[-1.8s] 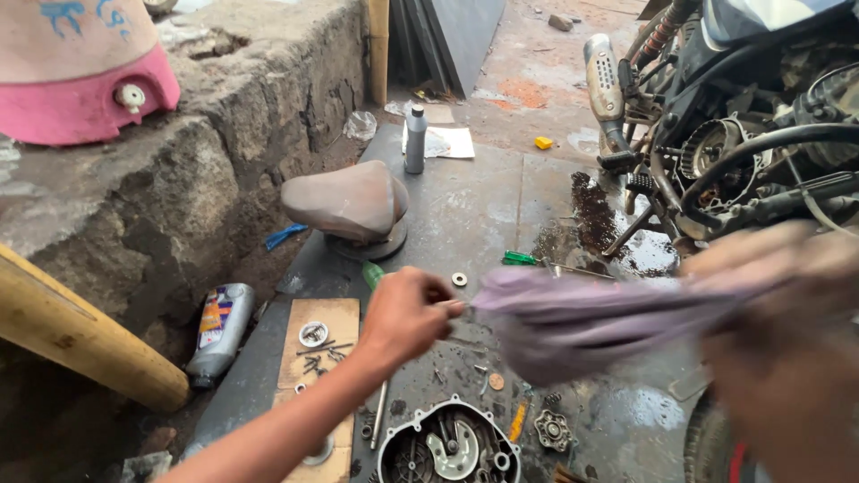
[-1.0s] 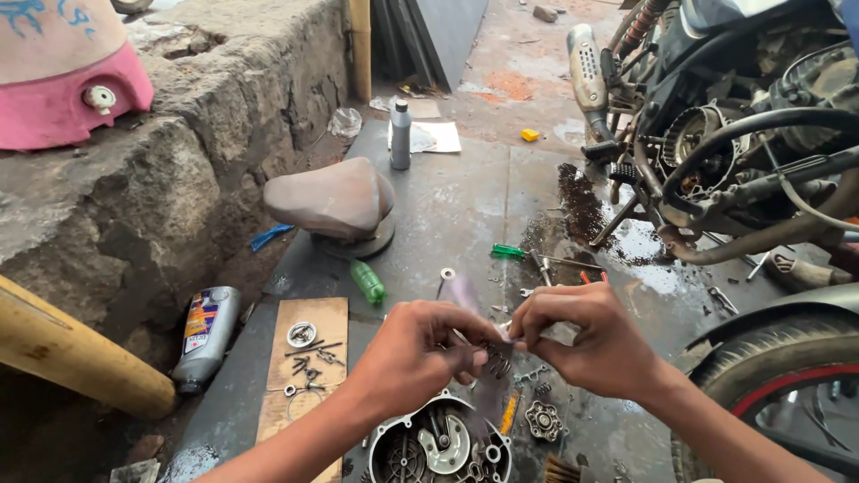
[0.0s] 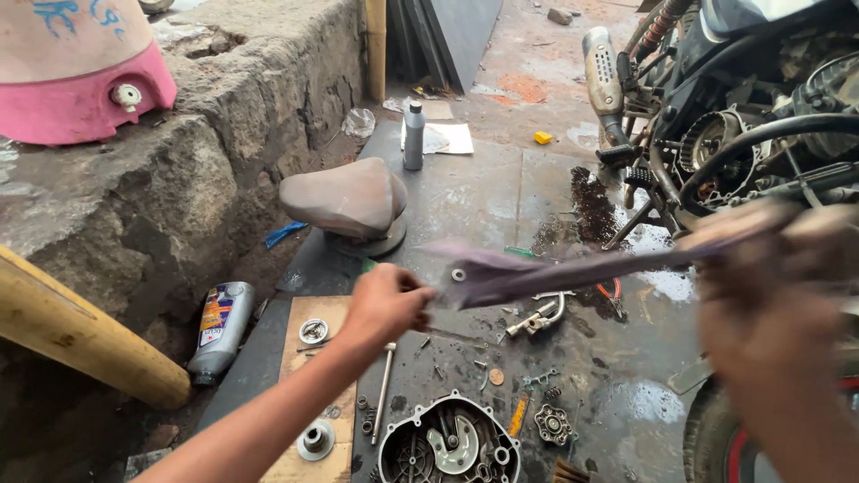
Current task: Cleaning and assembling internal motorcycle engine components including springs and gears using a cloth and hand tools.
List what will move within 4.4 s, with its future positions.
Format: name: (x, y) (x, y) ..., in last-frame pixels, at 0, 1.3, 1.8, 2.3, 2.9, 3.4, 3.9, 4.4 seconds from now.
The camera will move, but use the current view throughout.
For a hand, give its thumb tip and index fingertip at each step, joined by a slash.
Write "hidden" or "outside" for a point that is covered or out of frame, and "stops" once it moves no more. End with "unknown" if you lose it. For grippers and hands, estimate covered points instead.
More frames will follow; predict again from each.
purple cleaning cloth: (550, 271) (479, 396) (497, 377) (544, 354) (547, 300) (460, 433) (507, 360) (509, 397)
small metal coil spring: hidden (509, 347) (500, 332) (478, 369) (507, 344) (507, 342) (510, 334) (513, 339)
left hand: (433, 292)/(430, 298) (499, 351)/(505, 332) (510, 355)/(503, 305) (466, 370)/(482, 311) (500, 362)/(517, 312) (507, 367)/(521, 325) (517, 360)/(509, 317) (511, 366)/(508, 259)
right hand: (684, 298)/(715, 306) (521, 342)/(543, 339) (518, 335)/(543, 334) (632, 306)/(646, 285) (547, 337)/(547, 335) (529, 340)/(554, 338) (531, 334)/(559, 336) (534, 335)/(563, 336)

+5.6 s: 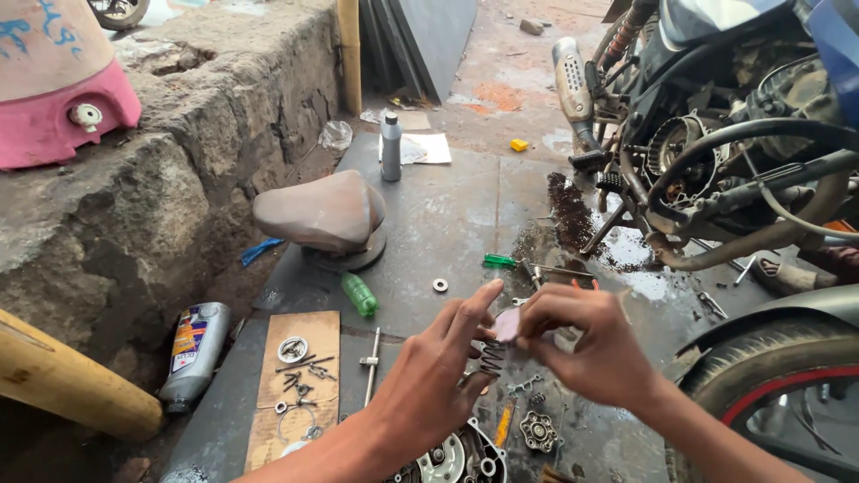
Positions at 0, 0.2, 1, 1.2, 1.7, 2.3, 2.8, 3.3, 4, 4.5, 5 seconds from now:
purple cleaning cloth: (510, 335) (520, 378) (525, 386) (512, 387) (573, 271) (489, 377) (513, 366) (519, 384) (496, 382) (534, 371) (522, 341)
small metal coil spring: (493, 357) (493, 357) (495, 363) (490, 381) (473, 371) (472, 342) hidden hidden (458, 327) hidden hidden
left hand: (486, 382)/(495, 279) (496, 382)/(491, 282) (503, 410)/(491, 290) (495, 418)/(498, 305) (469, 386)/(486, 312) (496, 354)/(489, 320) (508, 368)/(492, 297) (494, 366)/(481, 340) (461, 344)/(459, 319) (421, 323)/(423, 297) (502, 424)/(472, 360)
right hand: (527, 341)/(524, 334) (515, 349)/(516, 340) (506, 343)/(528, 337) (548, 297)/(568, 300) (602, 270)/(588, 278) (486, 324)/(462, 323) (511, 285)/(494, 302) (498, 309)/(480, 334) (491, 355)/(475, 325) (521, 293)/(505, 313) (538, 285)/(521, 270)

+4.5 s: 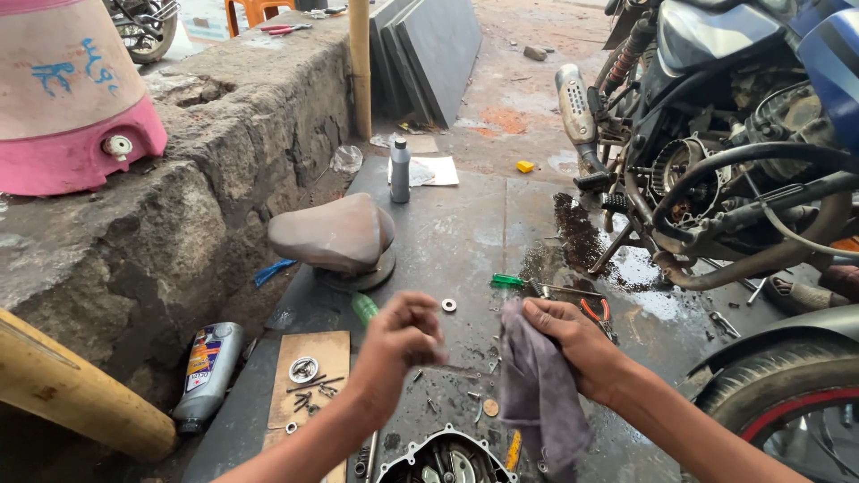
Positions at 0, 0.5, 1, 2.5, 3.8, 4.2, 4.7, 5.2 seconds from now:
purple cleaning cloth: (540, 382) (527, 352) (535, 347) (483, 386) (470, 399) (487, 367) (491, 390) (507, 380)
small metal coil spring: hidden hidden hidden hidden hidden hidden (452, 337) (475, 340)
left hand: (429, 335)/(431, 310) (509, 434)/(479, 372) (483, 372)/(471, 365) (474, 353)/(459, 347) (464, 350)/(457, 345) (431, 352)/(446, 320) (462, 352)/(474, 317) (482, 348)/(479, 332)
right hand: (525, 306)/(510, 325) (541, 298)/(525, 283) (563, 293)/(554, 286) (488, 378)/(500, 356) (489, 379)/(499, 365) (513, 342)/(511, 285) (512, 343)/(515, 306) (524, 349)/(528, 308)

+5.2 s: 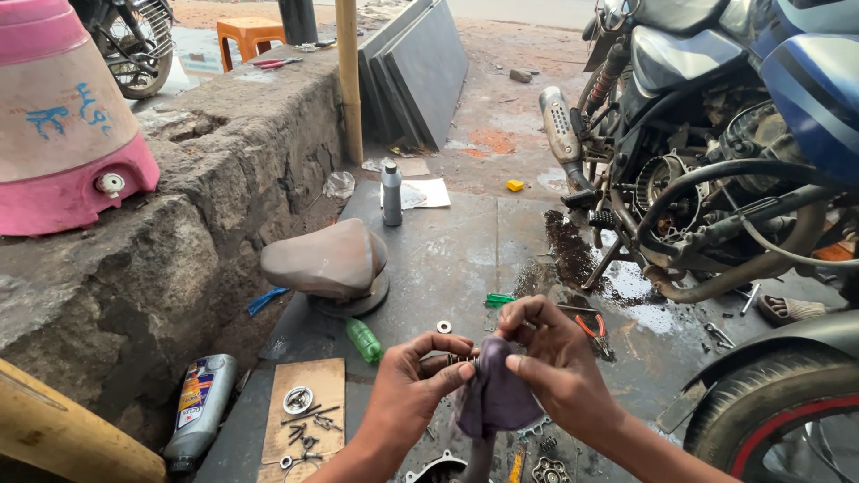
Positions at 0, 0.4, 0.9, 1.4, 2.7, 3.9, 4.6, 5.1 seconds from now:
purple cleaning cloth: (495, 400) (483, 401) (489, 430) (498, 411) (488, 430) (481, 392) (493, 439) (493, 407)
small metal coil spring: (463, 361) (472, 362) (484, 363) (499, 365) hidden hidden hidden hidden
left hand: (471, 369)/(468, 352) (477, 377)/(478, 384) (490, 411)/(486, 409) (483, 375)/(485, 370) (470, 396)/(472, 410) (480, 418)/(475, 397) (480, 415)/(484, 405) (497, 414)/(486, 393)
right hand: (511, 368)/(513, 327) (509, 402)/(496, 327) (498, 466)/(474, 366) (541, 396)/(508, 305) (471, 471)/(459, 404) (530, 381)/(475, 335) (476, 467)/(460, 413) (524, 352)/(490, 325)

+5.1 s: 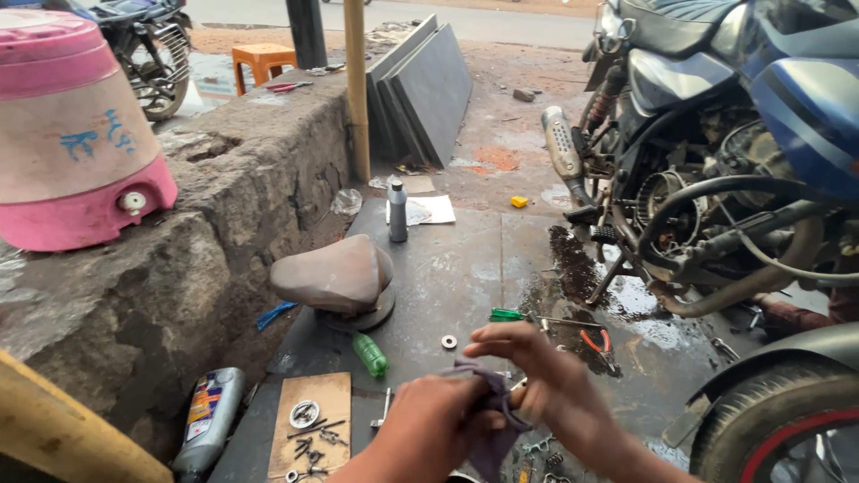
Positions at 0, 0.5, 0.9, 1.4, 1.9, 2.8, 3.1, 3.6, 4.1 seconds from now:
purple cleaning cloth: (494, 413) (491, 454) (488, 390) (492, 440) (482, 385) (479, 384) (466, 413) (540, 458) (492, 457)
small metal coil spring: hidden hidden (508, 394) (508, 394) (509, 395) hidden hidden (417, 415) (446, 415)
left hand: (499, 421)/(488, 400) (473, 434)/(477, 418) (466, 421)/(471, 404) (476, 424)/(479, 430) (483, 419)/(478, 400) (458, 405)/(459, 386) (458, 430)/(446, 422) (432, 435)/(432, 433) (467, 444)/(465, 405)
right hand: (523, 357)/(491, 332) (474, 471)/(459, 423) (541, 346)/(490, 327) (479, 474)/(467, 432) (534, 331)/(488, 322) (491, 340)/(470, 328) (469, 442)/(435, 385) (530, 391)/(529, 379) (495, 413)/(481, 394)

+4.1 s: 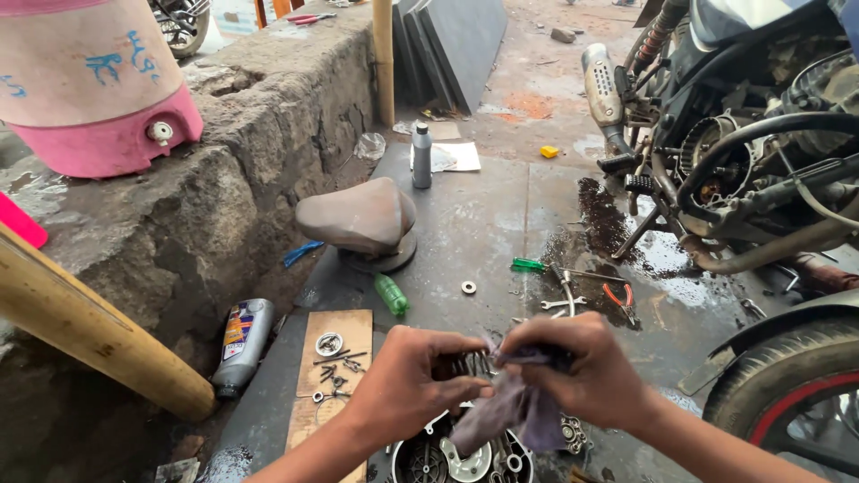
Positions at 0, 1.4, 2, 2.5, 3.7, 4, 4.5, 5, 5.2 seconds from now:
purple cleaning cloth: (513, 405) (522, 348) (502, 380) (493, 366) (511, 380) (507, 378) (539, 382) (513, 362) (517, 379)
small metal coil spring: (468, 364) (481, 323) (491, 330) (490, 316) (506, 322) (513, 322) (506, 312) (505, 312) (519, 320)
left hand: (489, 391)/(488, 356) (501, 333)/(496, 321) (512, 351)/(510, 324) (509, 333)/(501, 299) (530, 339)/(498, 312) (534, 342)/(503, 312) (536, 333)/(502, 304) (532, 331)/(496, 306) (544, 337)/(506, 309)
right hand: (518, 364)/(506, 345) (506, 361)/(499, 343) (529, 355)/(518, 339) (519, 367)/(499, 313) (529, 334)/(527, 326) (531, 325)/(527, 325) (539, 346)/(528, 331) (537, 341)/(528, 327) (542, 342)/(540, 329)

